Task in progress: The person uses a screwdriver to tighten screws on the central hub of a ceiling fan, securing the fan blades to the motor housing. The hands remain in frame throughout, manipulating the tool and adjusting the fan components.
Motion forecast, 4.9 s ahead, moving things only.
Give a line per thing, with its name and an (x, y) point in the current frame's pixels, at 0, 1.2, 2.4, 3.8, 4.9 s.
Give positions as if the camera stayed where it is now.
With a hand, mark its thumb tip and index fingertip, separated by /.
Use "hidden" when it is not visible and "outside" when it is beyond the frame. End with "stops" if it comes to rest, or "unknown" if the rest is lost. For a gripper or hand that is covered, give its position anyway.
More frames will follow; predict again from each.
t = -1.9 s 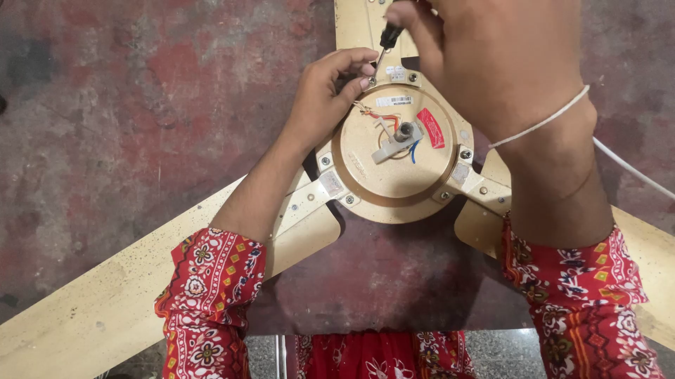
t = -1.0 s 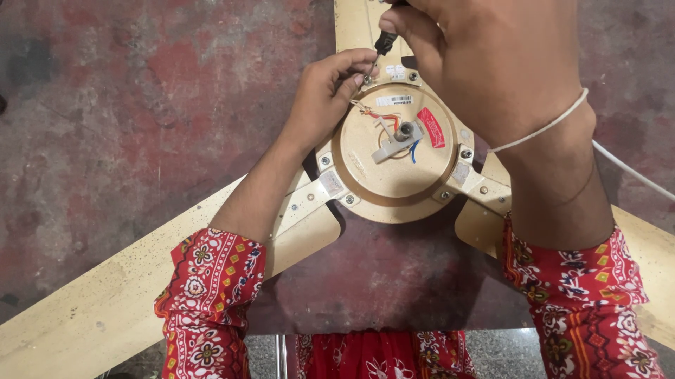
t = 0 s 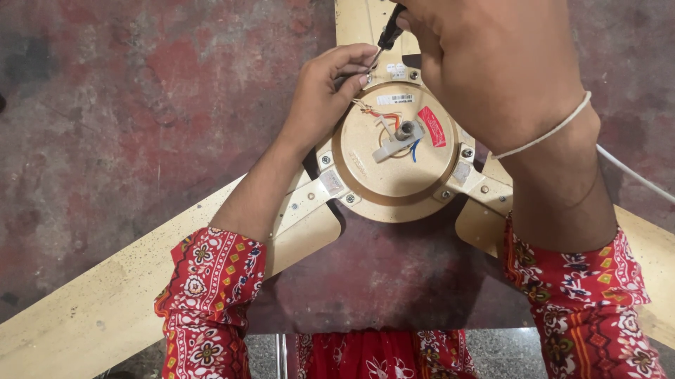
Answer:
right hand: (437, 32)/(416, 19) (409, 28)/(425, 13) (412, 16)/(420, 14) (401, 27)/(412, 19) (392, 26)/(413, 19)

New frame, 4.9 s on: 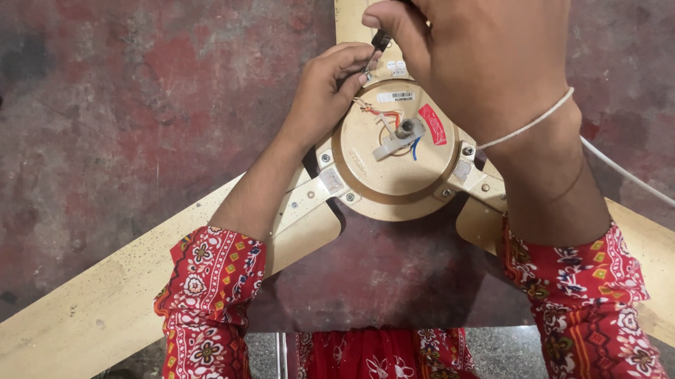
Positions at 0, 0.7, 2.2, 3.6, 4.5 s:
right hand: (393, 19)/(415, 12) (423, 30)/(399, 18) (417, 12)/(419, 0) (406, 21)/(410, 14) (389, 26)/(399, 19)

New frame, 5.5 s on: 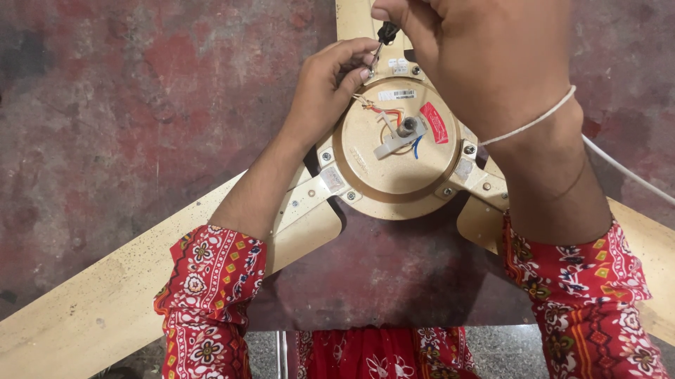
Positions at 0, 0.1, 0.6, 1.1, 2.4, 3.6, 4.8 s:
black-handled screwdriver: (386, 36) (386, 35) (383, 37) (330, 15) (309, 11) stops
left hand: (367, 72)/(377, 44) (367, 72)/(377, 44) (367, 73)/(376, 43) (342, 38)/(349, 28) (327, 43)/(326, 34) stops
right hand: (405, 15)/(411, 13) (403, 15)/(415, 13) (404, 24)/(437, 17) (388, 4)/(384, 2) (366, 77)/(378, 61) (370, 75)/(386, 64) (373, 74)/(379, 66)

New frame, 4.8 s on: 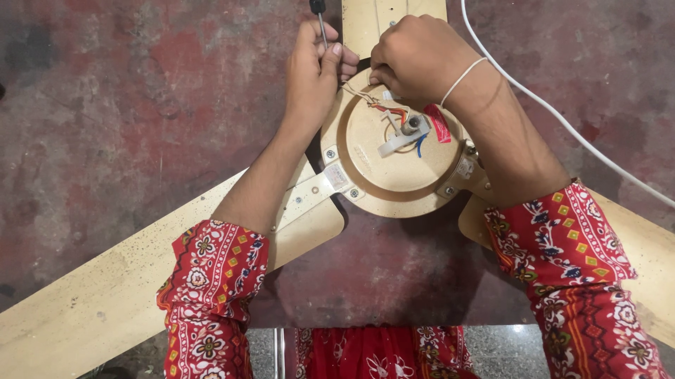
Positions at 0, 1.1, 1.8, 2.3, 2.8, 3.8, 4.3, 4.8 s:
right hand: (378, 75)/(385, 67) (391, 77)/(385, 73) (366, 87)/(391, 68) (393, 75)/(375, 73) (387, 76)/(381, 73) (393, 73)/(370, 68) (379, 77)/(382, 70) (373, 74)/(395, 73)

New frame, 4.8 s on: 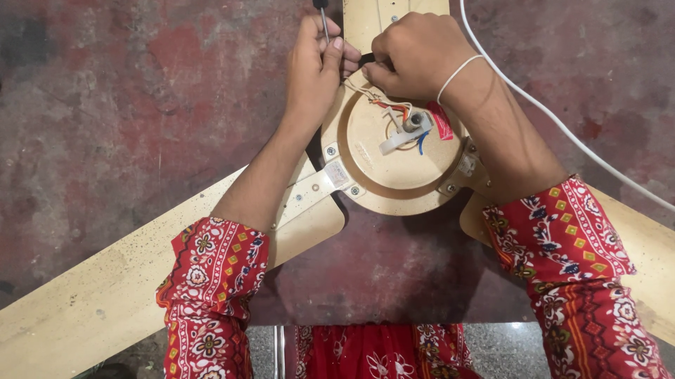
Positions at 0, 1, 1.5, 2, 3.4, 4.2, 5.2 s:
black-handled screwdriver: (321, 7) (334, 10) (333, 10) (331, 8) (332, 6) (329, 15) (346, 25)
small metal screw: hidden (371, 69) hidden hidden hidden (384, 80) (380, 98)
left hand: (337, 38)/(337, 30) (351, 44)/(348, 34) (350, 43)/(347, 34) (348, 41)/(346, 32) (343, 39)/(347, 31) (344, 35)/(345, 36) (356, 47)/(358, 48)
right hand: (374, 70)/(396, 69) (382, 71)/(374, 58) (368, 70)/(380, 62) (379, 69)/(372, 56) (376, 69)/(378, 57) (391, 89)/(388, 77) (396, 111)/(383, 94)

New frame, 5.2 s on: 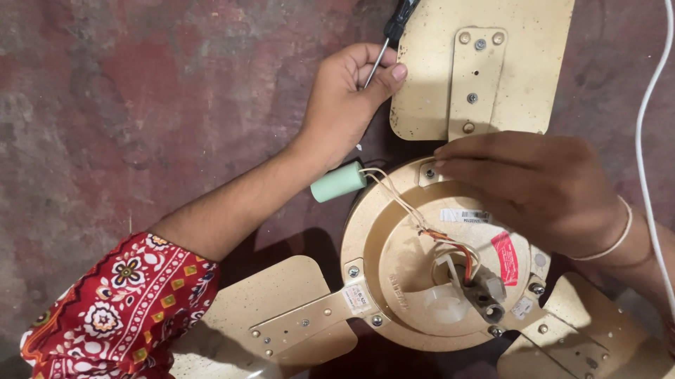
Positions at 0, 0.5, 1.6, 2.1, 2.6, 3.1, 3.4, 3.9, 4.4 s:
black-handled screwdriver: (392, 33) (392, 30) (417, 99) (402, 107) (405, 110) (405, 109) (408, 109) (409, 107) (400, 82)
small metal screw: (437, 165) (439, 166) (446, 153) (440, 157) (435, 166) hidden hidden hidden hidden
left hand: (404, 69)/(405, 67) (402, 68)/(404, 68) (419, 141)/(411, 137) (404, 132)/(395, 149) (402, 138)/(400, 148) (405, 135)/(401, 147) (406, 137)/(395, 152) (405, 135)/(393, 151) (399, 109)/(395, 128)
right hand: (459, 188)/(443, 164) (455, 186)/(455, 166) (462, 160)/(459, 152) (467, 161)/(457, 158) (456, 173)/(445, 163) (455, 185)/(436, 168) (463, 188)/(448, 171) (454, 197)/(440, 172) (429, 157)/(453, 152)

